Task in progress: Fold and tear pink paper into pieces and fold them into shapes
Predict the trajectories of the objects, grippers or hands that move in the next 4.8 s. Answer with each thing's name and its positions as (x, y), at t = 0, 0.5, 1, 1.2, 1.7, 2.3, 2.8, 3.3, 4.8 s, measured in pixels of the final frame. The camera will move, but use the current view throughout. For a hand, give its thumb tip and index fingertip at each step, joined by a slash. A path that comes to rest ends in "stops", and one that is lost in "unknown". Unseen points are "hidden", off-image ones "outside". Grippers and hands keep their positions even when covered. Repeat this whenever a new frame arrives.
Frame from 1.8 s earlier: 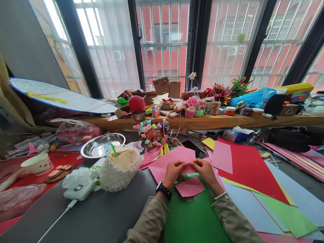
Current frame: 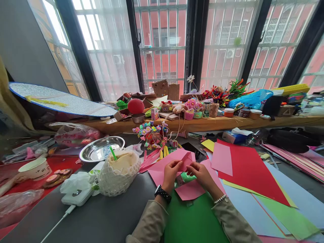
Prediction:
left hand: (183, 162)/(184, 162) (185, 163)/(184, 164) (188, 166)/(186, 165) (188, 166)/(186, 164) (185, 163)/(183, 163) (184, 163)/(183, 160) (184, 162)/(184, 161) (185, 162)/(185, 164) (183, 162)/(177, 157)
right hand: (187, 166)/(188, 172) (188, 166)/(188, 168) (190, 163)/(190, 166) (189, 164)/(190, 166) (190, 163)/(190, 164) (191, 164)/(190, 162) (193, 164)/(189, 161) (193, 166)/(187, 162) (189, 168)/(187, 171)

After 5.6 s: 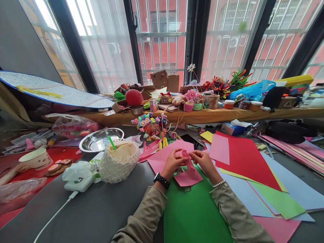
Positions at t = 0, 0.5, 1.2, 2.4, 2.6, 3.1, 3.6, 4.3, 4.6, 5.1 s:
small folded pink paper strip: (186, 158) (187, 158) (184, 157) (182, 155) stops
left hand: (189, 158)/(183, 150) (190, 161)/(185, 152) (186, 155)/(177, 146) (184, 154)/(175, 146) (184, 154)/(175, 146) (182, 152)/(174, 145) (180, 150)/(174, 147) (184, 153)/(178, 151) (185, 154)/(178, 150) (185, 156)/(179, 150)
right hand: (190, 153)/(188, 156) (188, 154)/(189, 158) (186, 158)/(188, 161) (184, 160)/(184, 164) (184, 161)/(184, 165) (183, 161)/(182, 166) (183, 160)/(181, 160) (187, 156)/(186, 158) stops

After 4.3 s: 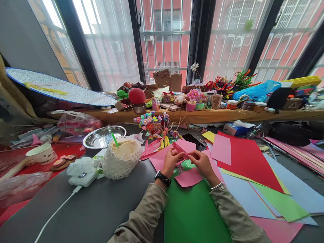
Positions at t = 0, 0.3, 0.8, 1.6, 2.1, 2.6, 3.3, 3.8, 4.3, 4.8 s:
small folded pink paper strip: (181, 151) (182, 152) (183, 152) (185, 153) (188, 156) (189, 157) (190, 158) (191, 158) (190, 157) (188, 155)
left hand: (186, 152)/(180, 150) (186, 153)/(180, 149) (187, 155)/(180, 149) (188, 155)/(181, 149) (190, 156)/(184, 149) (191, 158)/(185, 150) (192, 160)/(187, 151) (193, 159)/(191, 162) (193, 160)/(192, 163) (190, 156)/(190, 158)
right hand: (189, 155)/(187, 157) (188, 154)/(187, 158) (188, 155)/(188, 159) (188, 158)/(188, 159) (190, 153)/(190, 157) (190, 152)/(191, 157) (192, 151)/(193, 157) (193, 150)/(195, 157) (191, 152)/(192, 157) (191, 152)/(189, 155)

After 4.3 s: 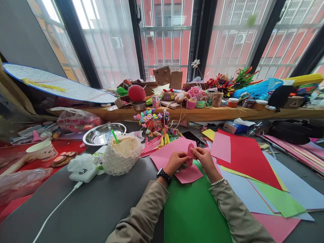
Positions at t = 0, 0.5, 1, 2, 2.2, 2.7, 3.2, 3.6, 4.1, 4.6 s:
small folded pink paper strip: (190, 154) (188, 152) (188, 154) (183, 148) stops
left hand: (193, 157)/(192, 160) (190, 153)/(190, 156) (191, 156)/(191, 159) (185, 150)/(187, 151) (186, 151)/(187, 152) (187, 152)/(187, 152) (187, 153)/(185, 151) stops

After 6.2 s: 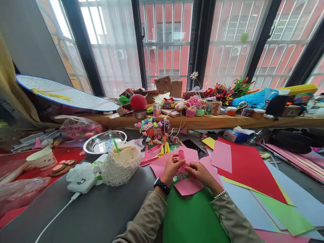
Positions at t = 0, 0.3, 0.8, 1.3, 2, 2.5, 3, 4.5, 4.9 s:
small folded pink paper strip: (182, 161) (186, 163) (188, 166) (188, 164) (190, 161) (190, 162) (189, 161) (189, 163) (190, 164)
left hand: (186, 160)/(180, 156) (190, 164)/(184, 158) (193, 165)/(188, 159) (192, 163)/(189, 167) (190, 162)/(191, 167) (188, 161)/(188, 162) (187, 162)/(187, 158) (192, 165)/(191, 167) (192, 164)/(191, 169)
right hand: (186, 167)/(187, 172) (190, 161)/(189, 162) (193, 158)/(194, 165) (192, 158)/(193, 162) (195, 156)/(193, 163) (194, 158)/(194, 159) (193, 160)/(192, 158) (191, 161)/(191, 157) (191, 160)/(190, 161)

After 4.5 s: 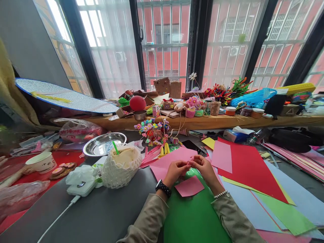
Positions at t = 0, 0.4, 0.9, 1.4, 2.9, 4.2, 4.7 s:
left hand: (191, 166)/(191, 167) (192, 164)/(191, 170) (192, 164)/(190, 169) (190, 162)/(189, 167) (183, 159)/(184, 157) (187, 161)/(185, 162) (188, 163)/(187, 164)
right hand: (191, 161)/(191, 158) (191, 161)/(190, 162) (196, 156)/(194, 159) (193, 158)/(193, 162) (191, 160)/(191, 159) (191, 161)/(190, 164) (190, 162)/(190, 165)

